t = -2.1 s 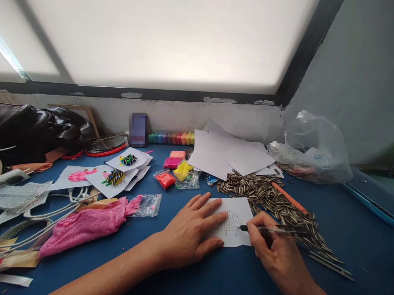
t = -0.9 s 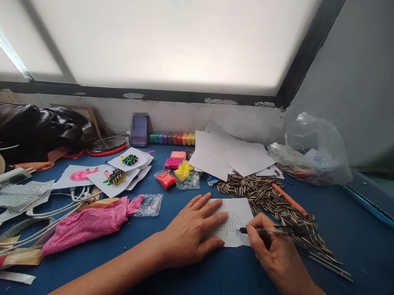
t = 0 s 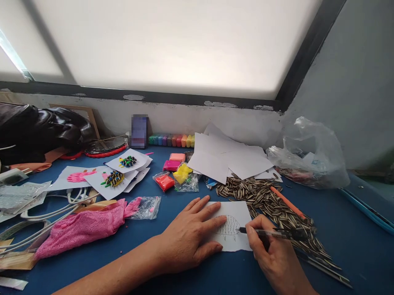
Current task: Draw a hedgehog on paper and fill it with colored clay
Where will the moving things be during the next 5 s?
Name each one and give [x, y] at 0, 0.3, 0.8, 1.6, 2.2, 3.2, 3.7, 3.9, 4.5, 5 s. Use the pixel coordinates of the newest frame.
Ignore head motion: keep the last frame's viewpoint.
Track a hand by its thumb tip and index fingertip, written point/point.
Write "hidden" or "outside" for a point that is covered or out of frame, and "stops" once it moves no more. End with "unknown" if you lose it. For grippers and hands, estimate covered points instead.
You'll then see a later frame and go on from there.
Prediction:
black pen: [272, 232] [273, 233] [271, 234] [275, 233] [275, 232] [276, 234] [288, 217] [290, 219] [264, 221] [258, 217]
right hand: [247, 225]/[250, 240] [247, 224]/[251, 240] [248, 225]/[251, 242] [250, 225]/[253, 242] [251, 225]/[253, 240] [249, 225]/[254, 242] [267, 211]/[276, 233] [273, 215]/[275, 234] [257, 227]/[263, 234] [257, 232]/[258, 233]

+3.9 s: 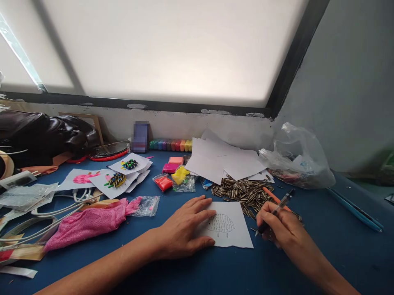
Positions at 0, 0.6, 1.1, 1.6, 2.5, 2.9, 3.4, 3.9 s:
black pen: [275, 211] [254, 215] [249, 213] [248, 217] [262, 222] [256, 223] [258, 223] [259, 216]
paper with hedgehog drawing: [224, 225] [221, 225] [220, 225] [221, 229] [220, 235] [217, 232] [217, 236] [209, 242]
left hand: [213, 246]/[217, 213] [209, 245]/[217, 210] [202, 220]/[206, 206] [205, 215]/[204, 206] [199, 208]/[204, 210] [199, 205]/[203, 207] [222, 258]/[224, 211] [223, 264]/[227, 217]
right hand: [261, 208]/[262, 227] [247, 221]/[253, 228] [247, 225]/[248, 227] [249, 225]/[253, 236] [249, 218]/[249, 240] [244, 214]/[241, 236] [246, 217]/[240, 235] [240, 213]/[243, 227]

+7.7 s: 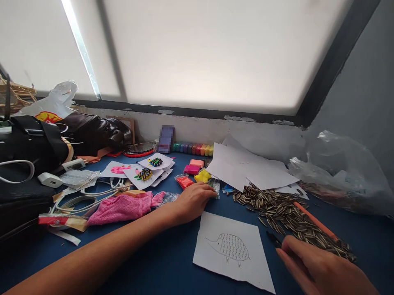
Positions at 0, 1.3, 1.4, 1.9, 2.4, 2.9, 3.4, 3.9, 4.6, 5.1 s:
bag of blue clay: [228, 190] hidden hidden hidden [230, 178] [237, 212] [238, 217] [215, 191] stops
bag of yellow clay: [203, 176] [203, 176] [203, 176] [203, 176] [203, 176] [203, 176] [203, 176] [199, 173] [195, 163] [213, 177]
left hand: [208, 197]/[218, 198] [222, 212]/[224, 202] [223, 211]/[221, 196] [223, 209]/[217, 190] [221, 209]/[221, 187] [238, 203]/[233, 210] [245, 220]/[235, 223] [194, 181]/[198, 177] [191, 173]/[195, 167] [213, 181]/[211, 171]
right hand: [280, 247]/[287, 263] [234, 202]/[220, 191] [231, 197]/[225, 187] [223, 191]/[223, 182] [237, 178]/[235, 186] [243, 211]/[242, 228] [240, 219]/[240, 229] [234, 188]/[231, 183] [244, 230]/[239, 235] [243, 239]/[237, 245]

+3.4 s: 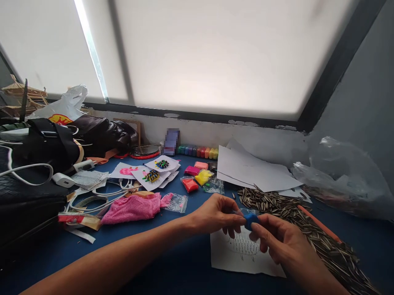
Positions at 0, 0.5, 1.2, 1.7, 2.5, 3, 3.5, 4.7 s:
bag of blue clay: [248, 217] [227, 193] stops
bag of yellow clay: [204, 176] [205, 175] [202, 166] [221, 180] [245, 226] [246, 226] [247, 231] [247, 227]
left hand: [254, 221]/[244, 224] [201, 183]/[204, 179] [197, 175]/[202, 169] [221, 184]/[218, 174] [260, 223]/[250, 218] [262, 216]/[251, 224] [267, 229]/[246, 225] [264, 224]/[249, 221]
right hand: [249, 220]/[248, 229] [240, 190]/[237, 185] [252, 231]/[246, 236] [250, 239]/[244, 245] [258, 222]/[255, 239] [257, 223]/[252, 238] [256, 226]/[251, 234] [260, 225]/[252, 217]

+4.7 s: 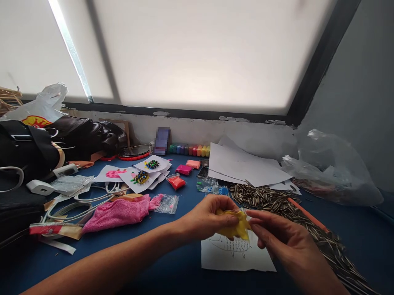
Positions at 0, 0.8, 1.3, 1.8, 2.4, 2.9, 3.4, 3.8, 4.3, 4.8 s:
paper with hedgehog drawing: [235, 246] [235, 246] [235, 246] [235, 246] [235, 232] [263, 194] [270, 189] [272, 191] [278, 190] [238, 235]
bag of yellow clay: [235, 225] [235, 222] [219, 210] [210, 189] hidden hidden [201, 193] stops
left hand: [251, 221]/[238, 218] [243, 238]/[244, 212] [226, 206]/[225, 207] [207, 190]/[217, 184] [220, 210]/[221, 211] [216, 198]/[225, 200] [229, 247]/[220, 241] [257, 293]/[250, 234] [215, 257]/[228, 223] [196, 199]/[196, 189]
right hand: [248, 222]/[242, 214] [250, 221]/[241, 210] [248, 222]/[241, 210] [245, 225]/[232, 210] [251, 218]/[252, 190] [278, 201]/[269, 195] [286, 198]/[281, 192] [287, 196]/[280, 191] [289, 193]/[281, 188] [253, 239]/[256, 244]

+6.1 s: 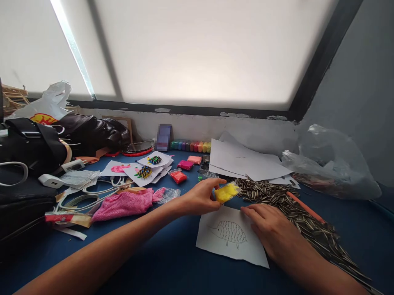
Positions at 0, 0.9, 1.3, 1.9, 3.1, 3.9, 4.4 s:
bag of yellow clay: [227, 193] [235, 195] [241, 202] [227, 196] [237, 205] [237, 214] [239, 213]
left hand: [218, 204]/[227, 184] [235, 211]/[234, 186] [240, 220]/[244, 194] [229, 218]/[229, 198] [246, 203]/[233, 200] [247, 209]/[242, 215] [248, 207]/[241, 212]
right hand: [256, 220]/[239, 213] [279, 227]/[286, 232] [284, 234]/[285, 241] [243, 228]/[235, 210] [251, 204]/[250, 218] [248, 210]/[249, 228] [251, 210]/[252, 219]

